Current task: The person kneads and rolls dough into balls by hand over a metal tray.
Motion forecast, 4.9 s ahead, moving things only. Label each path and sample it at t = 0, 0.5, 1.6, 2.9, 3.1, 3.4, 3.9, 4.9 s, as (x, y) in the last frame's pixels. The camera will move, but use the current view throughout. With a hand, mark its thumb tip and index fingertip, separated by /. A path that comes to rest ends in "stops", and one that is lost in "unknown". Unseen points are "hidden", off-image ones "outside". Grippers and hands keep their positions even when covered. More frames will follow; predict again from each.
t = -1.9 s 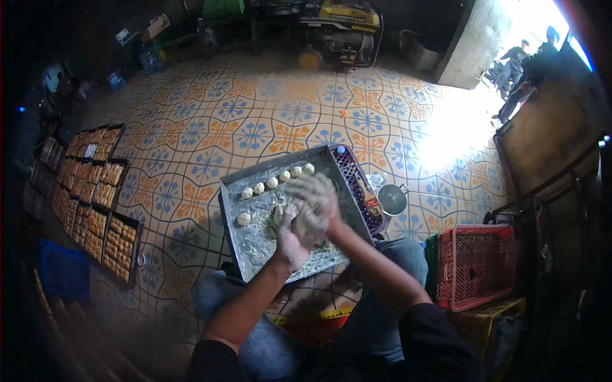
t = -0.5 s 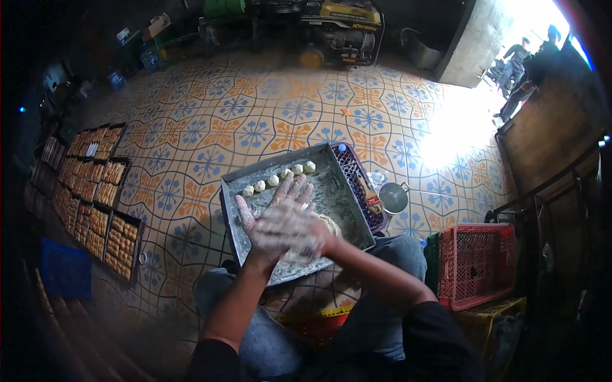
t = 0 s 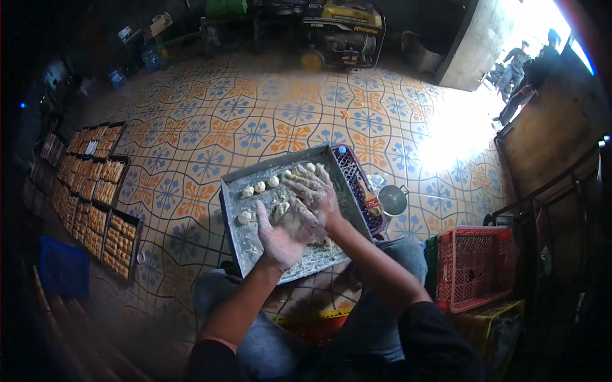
small dough ball: hidden hidden hidden (281, 213) (278, 215) (291, 221) (284, 219) (287, 219)
left hand: (250, 200)/(301, 189) (249, 203)/(304, 189) (251, 194)/(305, 183) (233, 188)/(276, 167) (233, 190)/(282, 163) (248, 193)/(305, 173) (231, 197)/(297, 181) (230, 197)/(271, 168)
right hand: (285, 224)/(274, 202) (274, 254)/(260, 220) (277, 234)/(265, 208) (319, 204)/(297, 174) (309, 223)/(288, 183) (293, 225)/(272, 182) (297, 232)/(283, 182) (318, 196)/(300, 165)

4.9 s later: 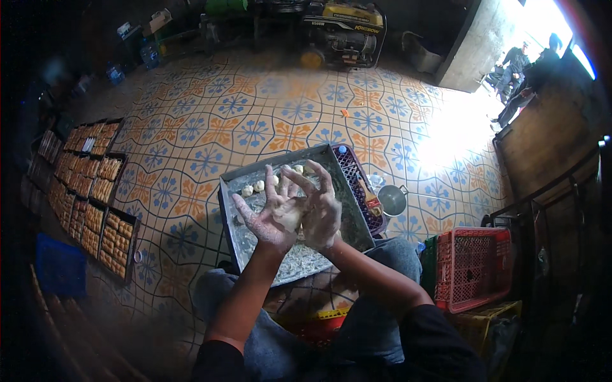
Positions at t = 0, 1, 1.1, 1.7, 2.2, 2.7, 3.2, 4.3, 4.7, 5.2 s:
left hand: (232, 197)/(274, 168) (289, 199)/(301, 179) (279, 195)/(298, 174) (263, 196)/(297, 187) (267, 197)/(303, 191) (260, 193)/(302, 182) (257, 195)/(292, 186) (293, 209)/(315, 195) (284, 206)/(312, 199) (300, 217)/(324, 214)
right hand: (324, 197)/(305, 165) (326, 199)/(345, 133) (342, 186)/(360, 126) (270, 201)/(269, 180) (277, 220)/(272, 198) (284, 256)/(265, 230) (278, 232)/(268, 196) (286, 226)/(282, 201) (286, 247)/(270, 220) (307, 217)/(302, 196)

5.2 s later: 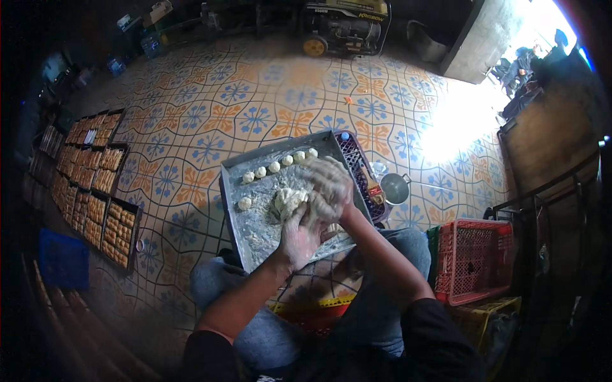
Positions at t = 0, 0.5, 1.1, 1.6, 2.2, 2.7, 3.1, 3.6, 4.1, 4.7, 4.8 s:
small dough ball: hidden hidden (286, 203) (285, 211) (283, 221) (284, 224) (299, 207) (297, 206) (295, 205) hidden hidden
left hand: (298, 204)/(323, 201) (256, 194)/(287, 169) (242, 191)/(276, 166) (241, 188)/(297, 163) (232, 200)/(286, 170) (243, 197)/(283, 170) (257, 193)/(309, 175) (269, 192)/(311, 180) (265, 191)/(301, 183) (299, 186)/(304, 180) (301, 190)/(305, 182)
right hand: (305, 204)/(300, 183) (284, 195)/(298, 169) (305, 209)/(308, 175) (294, 189)/(300, 148) (289, 256)/(276, 190) (283, 246)/(274, 189) (306, 183)/(295, 142) (304, 164)/(301, 149) (289, 185)/(287, 164) (308, 164)/(319, 142) (311, 161)/(324, 139)

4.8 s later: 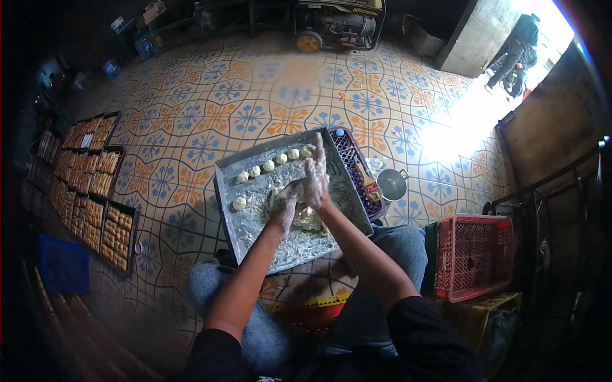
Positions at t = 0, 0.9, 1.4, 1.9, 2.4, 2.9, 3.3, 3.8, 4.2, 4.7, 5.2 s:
small dough ball: hidden hidden hidden hidden (258, 178) (299, 198) hidden hidden hidden hidden hidden
left hand: (299, 188)/(303, 180) (260, 183)/(260, 172) (233, 171)/(231, 161) (219, 170)/(216, 159) (227, 162)/(228, 152) (287, 192)/(294, 189) (310, 198)/(312, 177) (288, 213)/(282, 190) (271, 212)/(290, 206) (264, 200)/(300, 193) (268, 203)/(316, 198)
right hand: (308, 159)/(321, 137) (295, 194)/(296, 195) (253, 188)/(249, 179) (273, 186)/(271, 182) (257, 186)/(256, 175) (312, 189)/(301, 156) (317, 168)/(293, 169) (293, 212)/(278, 203) (279, 230)/(272, 208) (282, 222)/(274, 199) (290, 229)/(286, 215)

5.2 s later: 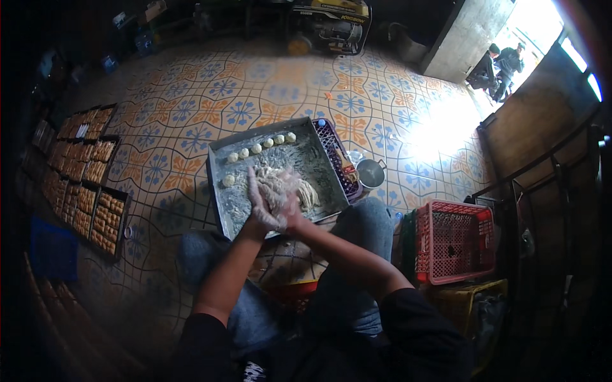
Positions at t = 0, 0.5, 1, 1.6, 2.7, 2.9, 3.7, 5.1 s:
left hand: (248, 168)/(290, 167) (240, 172)/(285, 168) (245, 176)/(281, 173) (231, 172)/(284, 162) (241, 175)/(282, 161) (254, 174)/(278, 166) (262, 176)/(278, 162) (244, 170)/(286, 163)
right hand: (267, 196)/(264, 184) (262, 202)/(258, 190) (257, 181)/(259, 172) (261, 205)/(253, 191) (259, 189)/(256, 163) (268, 163)/(272, 139) (304, 192)/(305, 177) (254, 206)/(248, 191)

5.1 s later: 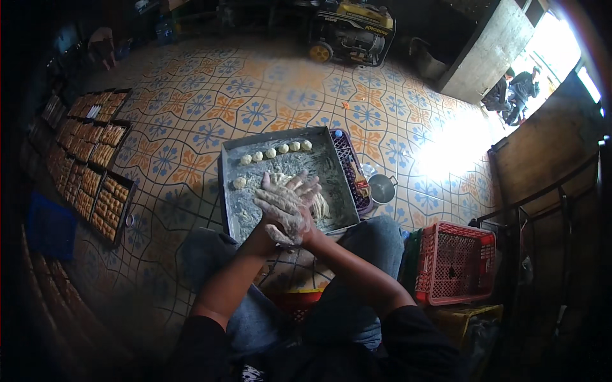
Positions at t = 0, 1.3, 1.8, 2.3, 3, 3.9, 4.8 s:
small dough ball: hidden hidden (300, 192) (294, 188) (282, 191) hidden hidden
left hand: (264, 174)/(308, 172) (283, 187)/(299, 182) (287, 178)/(312, 185) (296, 183)/(303, 172) (262, 171)/(283, 163) (266, 179)/(288, 175) (261, 173)/(299, 170)
right hand: (271, 213)/(266, 197) (289, 179)/(286, 169) (332, 150)/(323, 145) (308, 172)/(285, 177) (287, 194)/(282, 169) (273, 202)/(266, 181) (276, 202)/(272, 186)

